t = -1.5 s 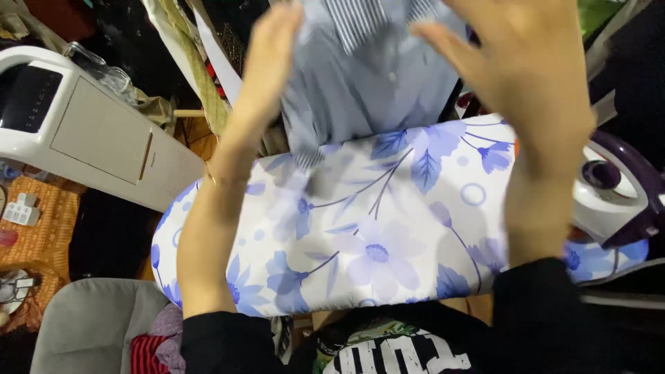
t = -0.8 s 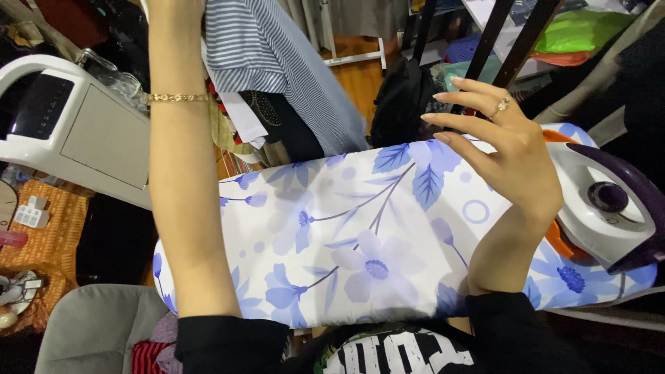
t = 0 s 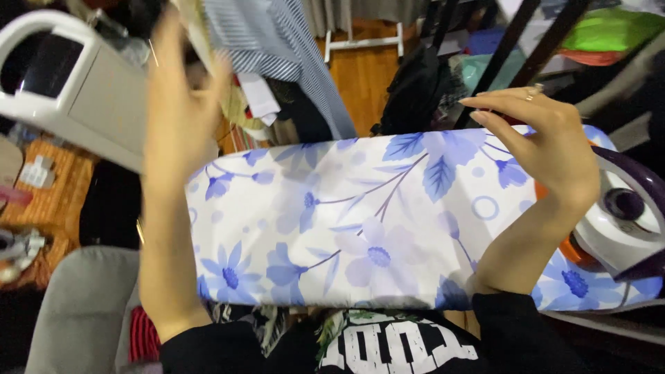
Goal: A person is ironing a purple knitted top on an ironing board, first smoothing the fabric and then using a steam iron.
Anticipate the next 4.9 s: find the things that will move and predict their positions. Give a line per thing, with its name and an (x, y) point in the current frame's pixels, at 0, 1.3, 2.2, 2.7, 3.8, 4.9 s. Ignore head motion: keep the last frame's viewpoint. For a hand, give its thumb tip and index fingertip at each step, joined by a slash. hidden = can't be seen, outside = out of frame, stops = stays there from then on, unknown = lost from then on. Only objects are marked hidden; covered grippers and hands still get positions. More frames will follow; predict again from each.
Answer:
purple knitted top with black buttons: hidden (213, 339) outside (86, 327) (400, 141) (347, 171)
left hand: (222, 62)/(191, 11) (203, 338)/(186, 347) outside (106, 356)/(59, 350) (400, 141)/(386, 134) (297, 133)/(303, 126)
right hand: (475, 117)/(467, 104) (392, 129)/(422, 149) (387, 126)/(416, 148) (363, 137)/(363, 136) (447, 95)/(426, 93) (393, 171)/(382, 155)

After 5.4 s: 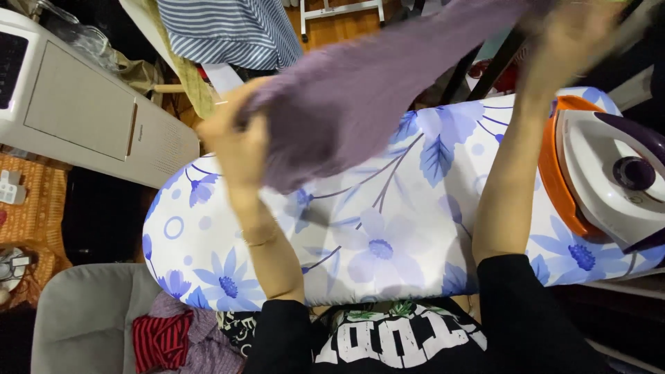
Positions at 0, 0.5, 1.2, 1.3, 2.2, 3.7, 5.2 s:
purple knitted top with black buttons: (359, 99) (472, 102) (444, 121) (436, 110) (369, 86) (388, 82) (381, 154)
left hand: (261, 107)/(273, 81) (338, 84)/(343, 83) (395, 121)/(399, 116) (365, 99)/(368, 95) (270, 73)/(276, 61) (263, 85)/(273, 63) (280, 204)/(294, 192)
right hand: (571, 14)/outside (650, 7)/(632, 18) (467, 72)/(470, 78) (468, 59)/(471, 65) (452, 40)/(443, 34) (499, 5)/(499, 28) (455, 185)/(444, 173)

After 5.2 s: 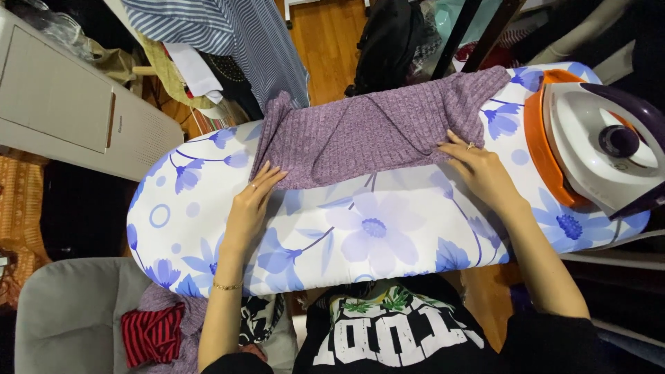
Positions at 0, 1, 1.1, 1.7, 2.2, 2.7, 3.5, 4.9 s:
purple knitted top with black buttons: (374, 133) (367, 177) (367, 178) (364, 179) (363, 178) (361, 181) (359, 177) (359, 182)
left hand: (273, 186)/(287, 173) (289, 256)/(300, 235) (300, 242)/(314, 224) (214, 228)/(213, 211) (264, 159)/(253, 153) (266, 113)/(260, 117) (251, 111)/(248, 106) (222, 210)/(213, 206)
right hand: (448, 162)/(437, 151) (459, 214)/(446, 201) (456, 195)/(443, 182) (463, 171)/(484, 131) (446, 164)/(461, 127) (423, 103)/(424, 85) (424, 100)/(422, 85) (505, 158)/(514, 148)

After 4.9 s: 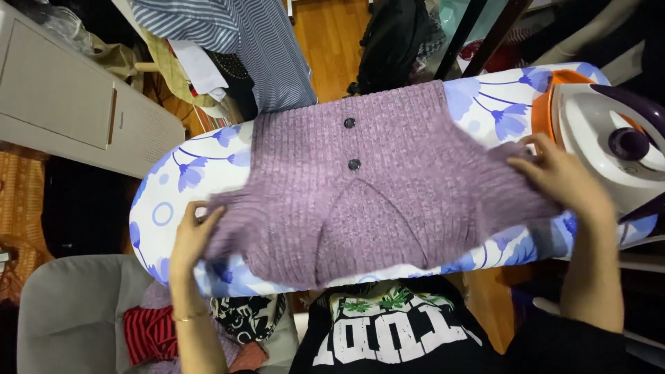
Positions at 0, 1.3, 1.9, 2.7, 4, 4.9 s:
left hand: (222, 209)/(213, 205) (237, 229)/(225, 229) (222, 235)/(213, 233) (267, 252)/(221, 220) (215, 237)/(197, 229) (280, 240)/(241, 199)
right hand: (509, 158)/(517, 148) (478, 214)/(479, 166) (507, 212)/(511, 206) (511, 211)/(533, 174) (507, 185)/(511, 168) (493, 215)/(504, 156)

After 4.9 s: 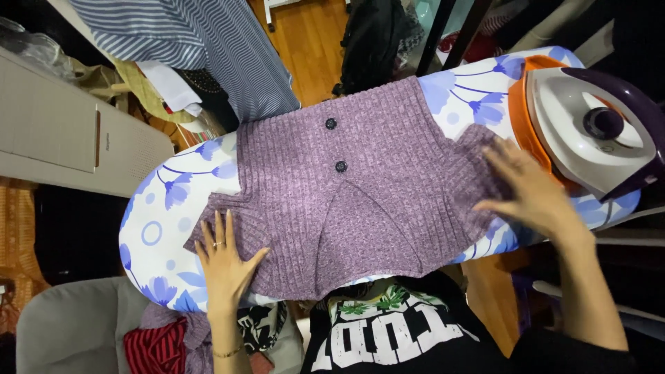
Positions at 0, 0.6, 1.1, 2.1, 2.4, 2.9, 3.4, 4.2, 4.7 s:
white and purple steam iron: (594, 130) (586, 126) (611, 165) (501, 219) (497, 193) (505, 200) (441, 220) (414, 191) (376, 136)
left hand: (269, 248)/(227, 210) (394, 285)/(385, 224) (410, 282)/(435, 254) (390, 262)/(432, 257) (389, 263)/(431, 258) (408, 281)/(433, 257) (378, 265)/(376, 228) (366, 253)/(358, 217) (366, 252)/(358, 217)
right hand: (477, 205)/(483, 146) (575, 85)/(624, 88) (625, 128)/(656, 100) (500, 191)/(516, 167) (494, 166)/(511, 144) (505, 171)/(525, 145) (436, 199)/(426, 164) (394, 172)/(397, 142) (358, 111)/(361, 87)

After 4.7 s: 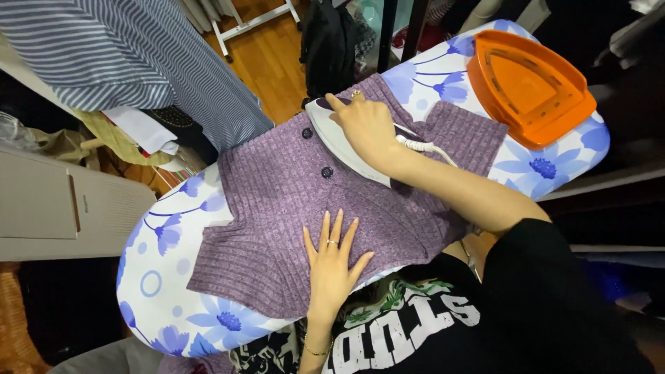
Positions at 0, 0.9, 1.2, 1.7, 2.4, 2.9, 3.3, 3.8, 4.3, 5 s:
white and purple steam iron: (355, 137) (378, 132) (347, 145) (264, 219) (259, 219) (261, 225) (280, 246) (274, 210) (278, 246) (261, 163)
left hand: (373, 252)/(357, 219) (372, 258)/(359, 223) (254, 263)/(234, 246) (200, 262)/(196, 269) (189, 264)/(188, 267) (191, 263)/(187, 265) (192, 263)/(188, 267) (193, 262)/(188, 267) (190, 265)/(188, 269) (186, 272)/(189, 277)
right hand: (332, 117)/(330, 95) (356, 118)/(349, 90) (325, 146)/(322, 109) (238, 232)/(227, 212) (236, 233)/(224, 214) (246, 242)/(229, 226) (294, 280)/(263, 272) (283, 241)/(251, 227) (289, 277)/(259, 270) (231, 167)/(237, 142)

